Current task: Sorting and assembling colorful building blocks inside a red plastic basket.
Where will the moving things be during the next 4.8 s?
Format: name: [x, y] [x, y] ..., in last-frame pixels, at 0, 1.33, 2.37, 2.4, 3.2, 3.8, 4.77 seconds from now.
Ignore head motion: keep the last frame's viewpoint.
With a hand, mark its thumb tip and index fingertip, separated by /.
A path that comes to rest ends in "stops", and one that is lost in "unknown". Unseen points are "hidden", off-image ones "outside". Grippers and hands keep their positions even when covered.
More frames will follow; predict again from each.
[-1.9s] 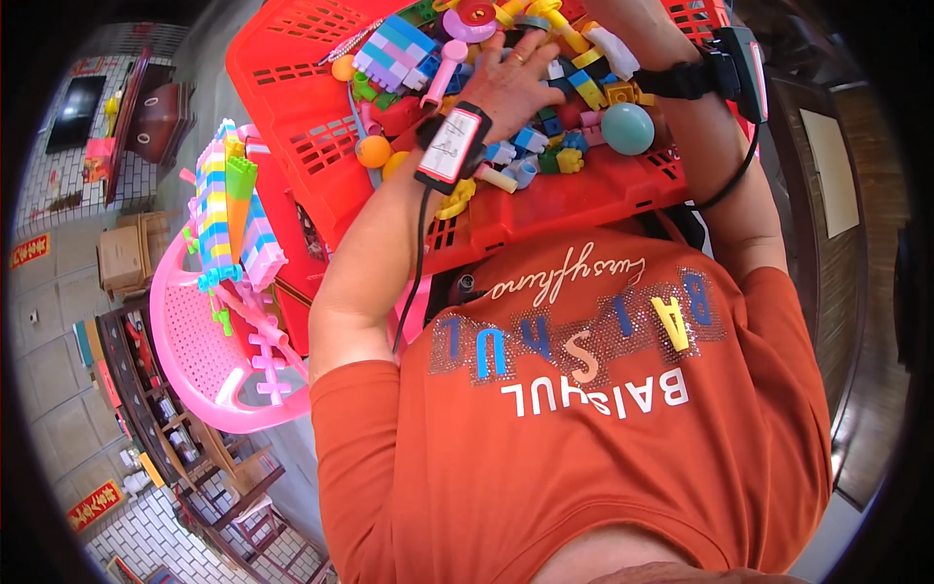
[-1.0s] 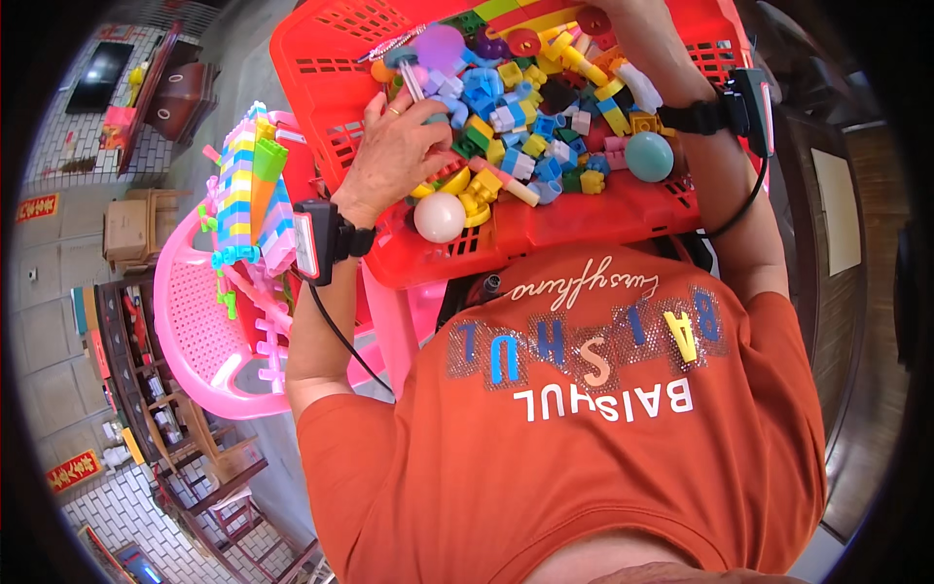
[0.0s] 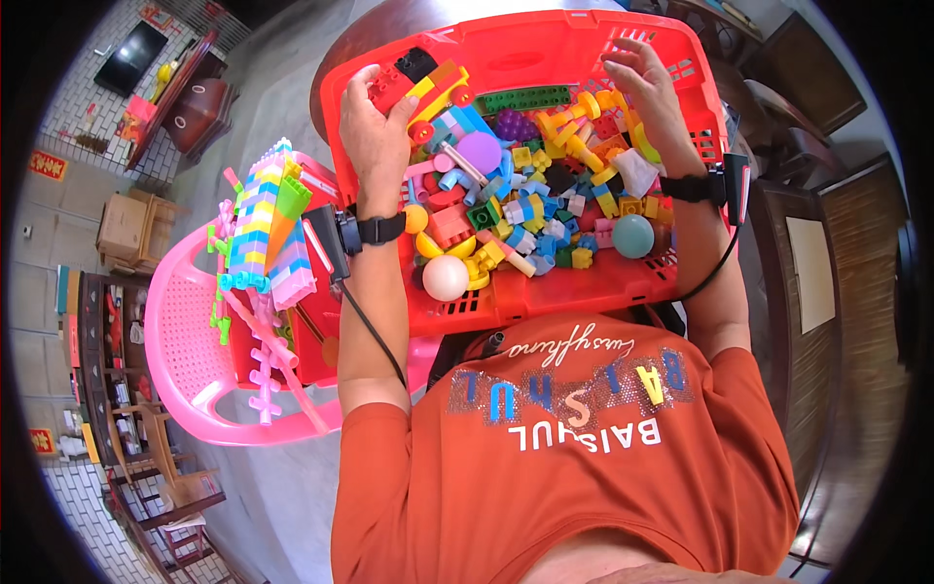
red and yellow block toy car: [420, 92] [405, 112] [412, 121] stops
purple toy grape half: [514, 126] [511, 126] hidden hidden hidden [629, 88] [622, 86]
white plastic ball: [445, 277] [445, 277] [445, 277] [445, 277] [445, 278] [587, 224] [587, 224]
red round toy piece: [451, 226] [451, 226] [451, 226] [451, 226] [451, 226] [451, 226] [472, 206]
small orange ball: [413, 219] [413, 219] [413, 219] [413, 219] [413, 219] [429, 250] [434, 238]
left hand: [412, 94]/[379, 71] [454, 109]/[444, 108] [461, 137]/[466, 115] [473, 148]/[480, 126] [416, 276]/[435, 251] [410, 228]/[428, 198] [436, 229]/[428, 211]
right hand: [607, 62]/[606, 41] [541, 140]/[518, 120] [595, 42]/[582, 13] [624, 30]/outside [652, 57]/[624, 43] [654, 61]/[627, 45] [650, 63]/[628, 51]

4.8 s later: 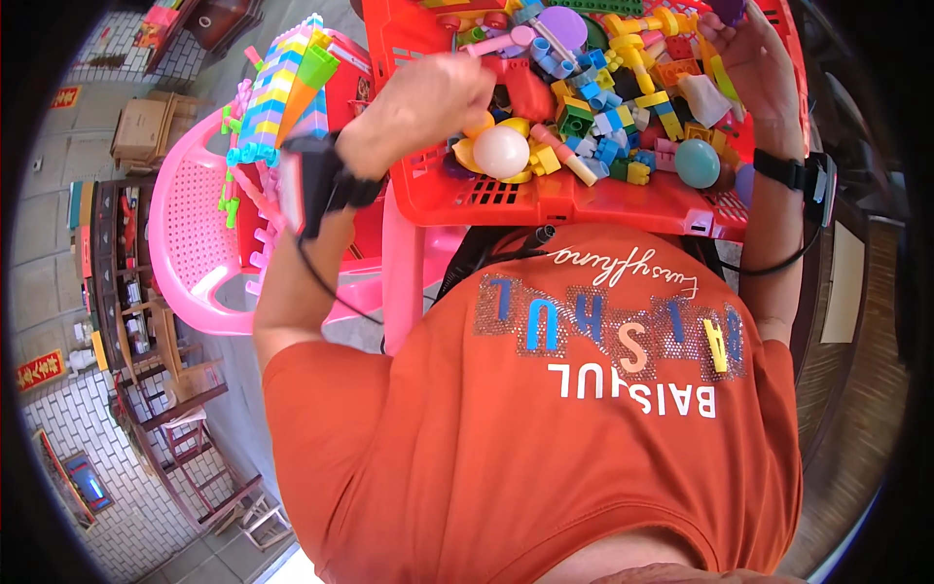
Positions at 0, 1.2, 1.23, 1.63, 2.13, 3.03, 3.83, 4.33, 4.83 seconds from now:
purple toy grape half: [727, 10] [661, 2] [649, 0] outside outside [599, 7] [593, 5] [469, 11] [591, 27]
purple toy grape half with green leaf: hidden [503, 3] outside outside outside [567, 4] [564, 2] [454, 27] [567, 30]
left hand: [480, 114]/[474, 95] [476, 50]/outside [472, 24]/outside outside [591, 18]/outside [581, 23]/outside [587, 19]/outside [459, 33]/[452, 0] [557, 26]/[581, 26]
right hand: [755, 5]/outside [694, 5]/outside [682, 3]/outside outside [599, 9]/outside [597, 27]/outside [596, 25]/outside [604, 19]/outside [575, 54]/[555, 4]

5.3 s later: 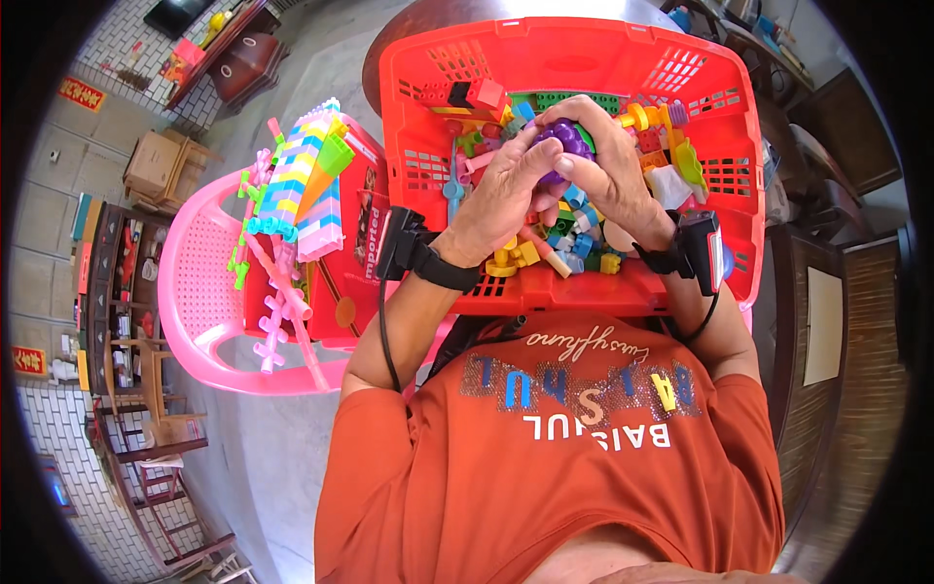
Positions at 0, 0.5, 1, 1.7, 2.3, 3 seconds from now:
purple toy grape half: [574, 142] [292, 155] [237, 274] hidden hidden hidden
purple toy grape half with green leaf: [555, 143] [278, 158] [230, 279] hidden hidden hidden
left hand: [551, 138]/[572, 146] [299, 159]/[280, 139] [244, 283]/[219, 272] [425, 182]/[432, 144] [489, 177]/[503, 153] [504, 173]/[492, 149]
right hand: [554, 159]/[552, 119] [639, 75]/[620, 45] [585, 98]/[577, 74] [604, 89]/[588, 66] [534, 192]/[518, 162] [524, 229]/[510, 189]

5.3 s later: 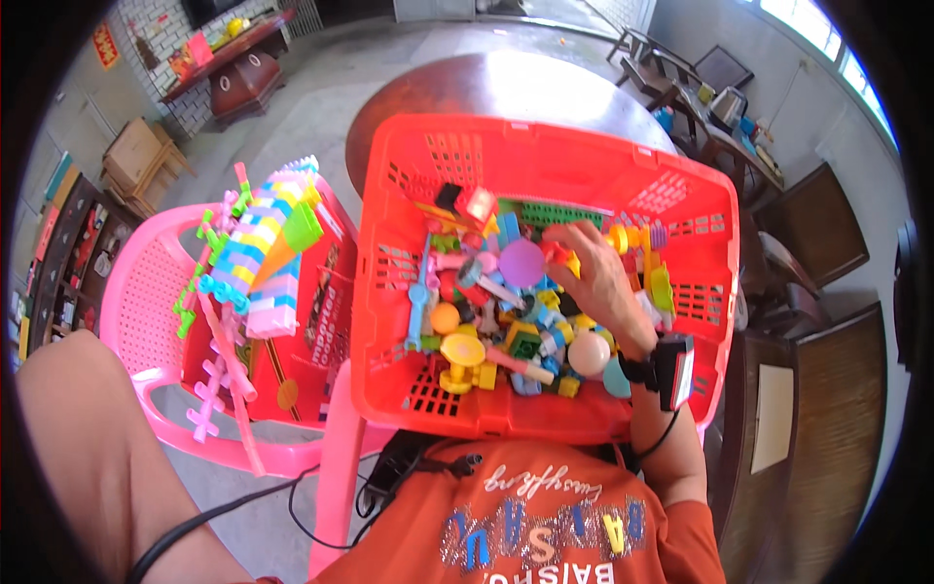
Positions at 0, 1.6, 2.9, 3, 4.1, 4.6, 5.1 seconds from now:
small blue block: hidden hidden [510, 285] [509, 283] [493, 270] [488, 265] [501, 280]
red round toy piece: [556, 254] [549, 248] hidden hidden [595, 239] stops
right hand: [548, 267]/[548, 238] [554, 284]/[551, 262] [551, 274]/[555, 253] [551, 275]/[557, 253] [548, 293]/[542, 286] [550, 301]/[548, 289] [537, 299]/[543, 275]

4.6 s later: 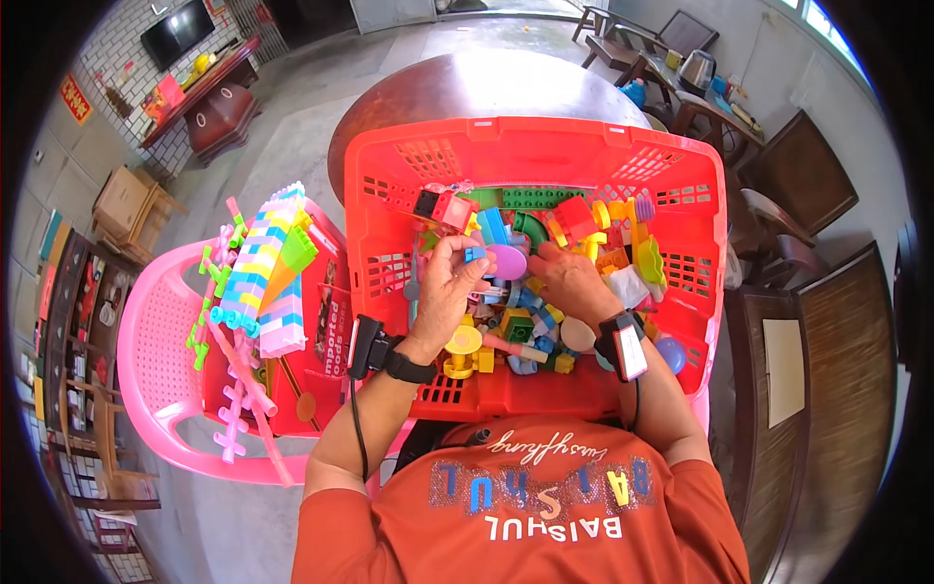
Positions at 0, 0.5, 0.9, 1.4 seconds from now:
small blue block: [476, 255] [489, 268] [490, 267] [496, 276]
left hand: [483, 257]/[477, 244] [502, 278]/[493, 255] [504, 280]/[496, 255] [511, 288]/[499, 262]
right hand: [542, 282]/[538, 271] [526, 282]/[529, 258] [509, 290]/[510, 267] [519, 287]/[515, 260]

